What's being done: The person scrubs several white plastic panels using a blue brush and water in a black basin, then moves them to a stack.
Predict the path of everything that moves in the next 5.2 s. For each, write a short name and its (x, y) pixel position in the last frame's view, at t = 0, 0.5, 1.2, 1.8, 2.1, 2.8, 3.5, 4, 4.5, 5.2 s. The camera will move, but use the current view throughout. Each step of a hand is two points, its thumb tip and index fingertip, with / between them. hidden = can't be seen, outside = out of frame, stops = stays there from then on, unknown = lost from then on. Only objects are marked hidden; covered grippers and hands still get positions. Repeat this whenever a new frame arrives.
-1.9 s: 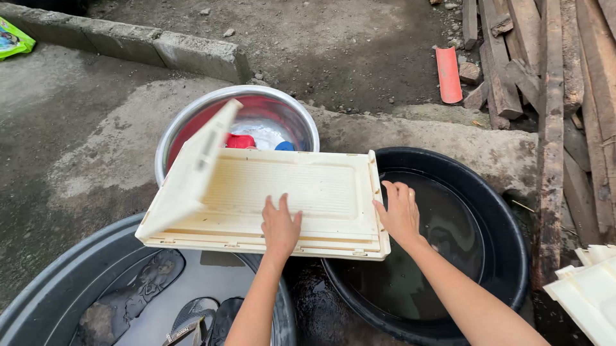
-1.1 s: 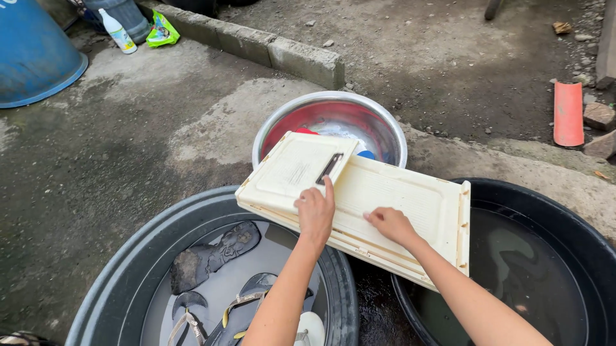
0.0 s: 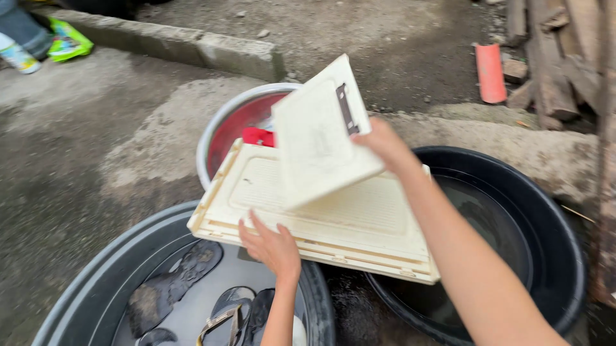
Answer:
small white plastic panel: (322, 135) (497, 212) (456, 253) stops
long ribbed white plastic panel: (313, 211) (313, 211) (322, 183) (316, 183) (312, 178) (322, 167) (331, 170) (178, 231) (147, 299) (147, 299)
white plastic rectangular frame: hidden hidden hidden hidden hidden hidden hidden (330, 204) (330, 204) (338, 195)
white plastic tray panel: (313, 254) (313, 254) (313, 254) (313, 254) (313, 254) (313, 254) (313, 254) (313, 254) (313, 254) (336, 211)
left hand: (277, 228)/(242, 218) (391, 254)/(391, 227) (379, 219)/(383, 209) (342, 222)/(302, 210) (313, 215)/(296, 213) (327, 189)/(313, 181) (340, 216)/(311, 203) (137, 290)/(128, 271) (216, 276)/(215, 261) (295, 227)/(275, 224)
right hand: (350, 137)/(348, 129) (490, 188)/(498, 160) (423, 191)/(419, 202) (403, 187)/(401, 187) (407, 186)/(403, 178) (415, 170)/(405, 174) (434, 173)/(431, 161) (354, 169)/(343, 178) (351, 198)/(356, 201) (325, 226)/(333, 225)

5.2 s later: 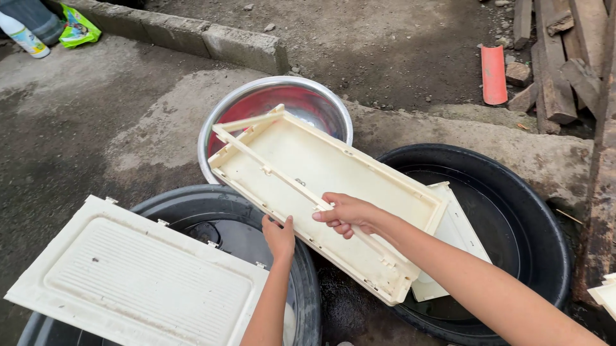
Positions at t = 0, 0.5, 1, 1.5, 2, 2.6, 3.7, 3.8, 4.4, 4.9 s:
white plastic rectangular frame: (327, 187) (395, 109) (414, 178) (318, 151) (155, 262) (203, 220) stops
white plastic tray panel: (322, 202) (310, 216) (205, 225) (136, 267) (133, 288) (188, 264) hidden hidden hidden hidden
steel basin with flip-flops: (275, 130) (275, 130) (275, 130) (275, 130) (275, 130) (273, 147) (328, 138) stops
left hand: (288, 219)/(268, 215) (272, 222)/(261, 224) (158, 250)/(140, 256) (153, 284)/(120, 301) (144, 331)/(140, 332) (323, 207)/(318, 185) outside outside (604, 108)/(562, 130) (532, 77)/(489, 115)
right hand: (313, 217)/(322, 217) (358, 193)/(368, 178) (388, 203)/(398, 201) (321, 220)/(329, 208) (175, 322)/(164, 277) (380, 190)/(383, 163) outside outside outside (607, 247)/outside

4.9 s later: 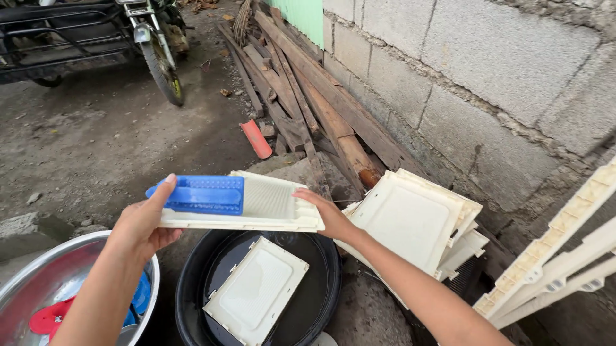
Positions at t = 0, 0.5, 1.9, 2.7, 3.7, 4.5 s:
small white plastic panel: (257, 291) (257, 291) (257, 291) (274, 307) (263, 290) (243, 299)
long ribbed white plastic panel: (255, 202) (319, 105) (429, 79) (435, 152) stops
blue scrub brush: (197, 194) (250, 5) (322, 142) (293, 281) (267, 264) (232, 269)
left hand: (173, 179)/(182, 204) (231, 1)/(198, 15) (328, 147)/(305, 140) (232, 317)/(224, 322) (228, 289)/(229, 292) (216, 315)/(206, 292)
right hand: (303, 234)/(293, 199) (354, 144)/(354, 142) (380, 131)/(385, 123) (296, 281)/(305, 267) (272, 274)/(282, 256) (230, 282)/(241, 272)

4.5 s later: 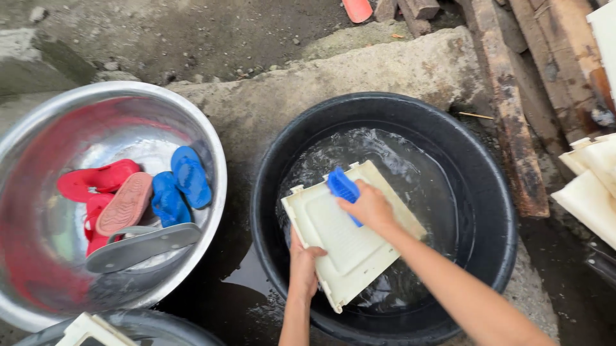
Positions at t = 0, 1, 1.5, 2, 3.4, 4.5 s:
small white plastic panel: (351, 234) (352, 233) (349, 232) (351, 228) (353, 212) (352, 242)
blue scrub brush: (346, 194) (308, 216) (307, 238) (329, 230) (330, 172) (297, 186)
left hand: (320, 253)/(297, 213) (317, 263)/(298, 216) (272, 228)/(300, 215) (313, 245)/(301, 223) (322, 255)/(312, 212) (302, 241)/(289, 194)
right hand: (332, 205)/(343, 192) (302, 224)/(310, 207) (311, 255)/(313, 227) (330, 238)/(336, 217) (331, 181)/(340, 163) (300, 209)/(298, 182)

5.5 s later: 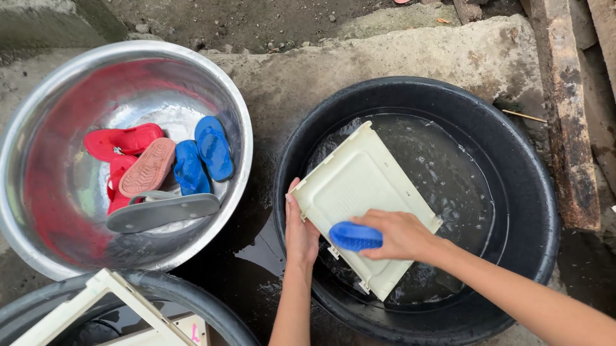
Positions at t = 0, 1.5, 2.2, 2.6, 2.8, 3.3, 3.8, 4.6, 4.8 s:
small white plastic panel: (364, 207) (381, 196) (383, 192) (387, 201) (384, 197) (378, 196) (381, 197) (389, 224) (386, 221)
blue scrub brush: (356, 236) (343, 204) (347, 226) (348, 221) (357, 232) (367, 216) (346, 188) (339, 186) (335, 223)
left hand: (286, 197)/(297, 181) (301, 203)/(330, 195) (291, 195)/(331, 189) (293, 195)/(334, 191) (301, 194)/(332, 193) (324, 201)/(327, 192) (340, 216)/(334, 192) (305, 203)/(325, 206) (295, 198)/(322, 198)
right hand: (365, 254)/(350, 219) (348, 222)/(345, 197) (359, 243)/(338, 211) (357, 236)/(336, 209) (369, 249)/(346, 219) (369, 232)/(362, 201) (344, 202)/(348, 183) (336, 198)/(344, 184) (336, 240)/(335, 216)

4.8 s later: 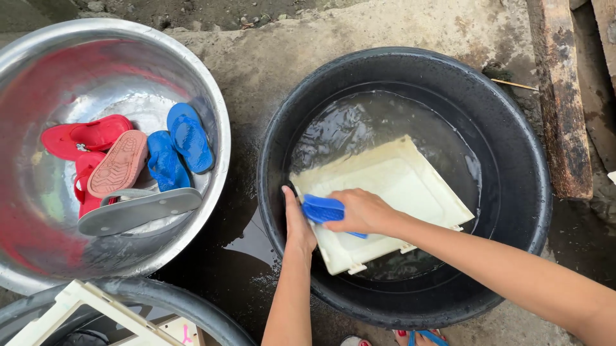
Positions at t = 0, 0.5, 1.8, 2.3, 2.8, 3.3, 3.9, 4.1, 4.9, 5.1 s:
small white plastic panel: (380, 205) (377, 199) (366, 165) (364, 170) (367, 169) (381, 177) (377, 180) (374, 189) (374, 196) (367, 192)
blue scrub brush: (326, 211) (352, 234) (338, 194) (350, 161) (328, 190) (348, 174) (344, 165) (343, 178) (341, 159) (335, 157)
left hand: (284, 187)/(312, 185) (290, 184)/(310, 173) (294, 183)/(313, 172) (289, 186)/(311, 173) (294, 187)/(313, 174) (333, 211)/(323, 193) (329, 224)/(321, 202) (334, 217)/(326, 211) (334, 216)/(319, 177) (335, 215)/(316, 176)
right hand: (328, 229)/(327, 204) (358, 256)/(351, 222) (342, 211)/(346, 179) (340, 184)/(348, 152) (335, 195)/(338, 165) (355, 194)/(354, 168) (346, 185)/(352, 162) (346, 197)/(347, 169) (346, 179)/(346, 155) (343, 180)/(343, 153)

